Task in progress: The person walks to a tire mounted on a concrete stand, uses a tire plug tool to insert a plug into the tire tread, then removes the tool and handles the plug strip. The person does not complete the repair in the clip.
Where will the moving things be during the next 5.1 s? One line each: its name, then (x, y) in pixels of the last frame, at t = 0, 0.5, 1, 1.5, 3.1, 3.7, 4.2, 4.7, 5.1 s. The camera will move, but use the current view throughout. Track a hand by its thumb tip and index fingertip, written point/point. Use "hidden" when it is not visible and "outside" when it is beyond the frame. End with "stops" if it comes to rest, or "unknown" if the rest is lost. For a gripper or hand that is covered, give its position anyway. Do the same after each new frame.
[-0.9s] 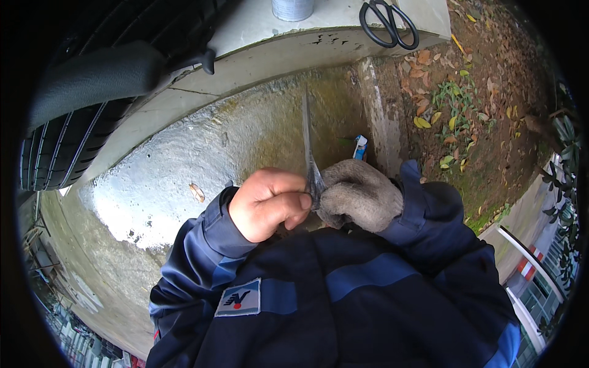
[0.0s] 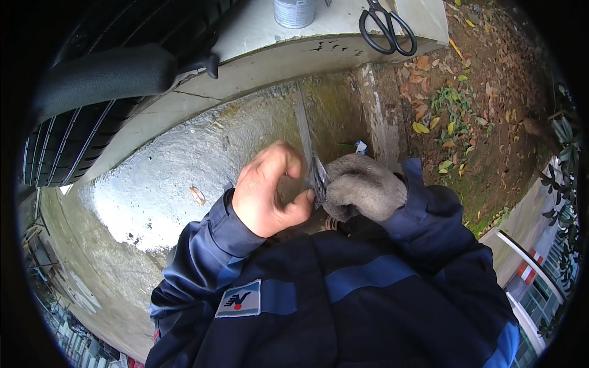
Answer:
plastic-wrapped sheet of black tire plug strips: (307, 147) (302, 192) (294, 159) (309, 155) (326, 201) (324, 199) (323, 197) (325, 187) (317, 200)
left hand: (302, 188)/(304, 172) (306, 202)/(311, 175) (286, 171)/(288, 161) (292, 177)/(293, 165) (298, 187)/(297, 177) (290, 182)/(297, 170) (283, 177)/(299, 168) (294, 166)/(285, 167) (289, 160)/(280, 174)
right hand: (329, 194)/(338, 209) (331, 185)/(337, 196) (330, 144)/(333, 169) (311, 164)/(314, 160) (311, 181)/(310, 168) (311, 178)/(308, 167) (309, 180)/(308, 169) (320, 162)/(319, 149) (314, 178)/(316, 169)

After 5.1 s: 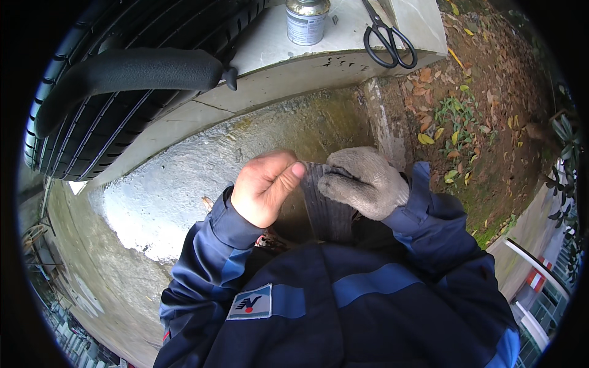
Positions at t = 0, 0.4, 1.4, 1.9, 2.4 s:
plastic-wrapped sheet of black tire plug strips: (328, 204) (313, 183) (437, 74) (437, 100) (400, 123)
single black tire plug strip: hidden (285, 156) (268, 174) (262, 190) (281, 181)
left hand: (302, 167)/(293, 181) (262, 145)/(275, 162) (236, 157)/(242, 173) (243, 164)/(246, 178) (258, 157)/(262, 172)
right hand: (325, 184)/(327, 176) (338, 148)/(329, 153) (478, 86)/(469, 80) (455, 107)/(451, 108) (423, 114)/(431, 116)

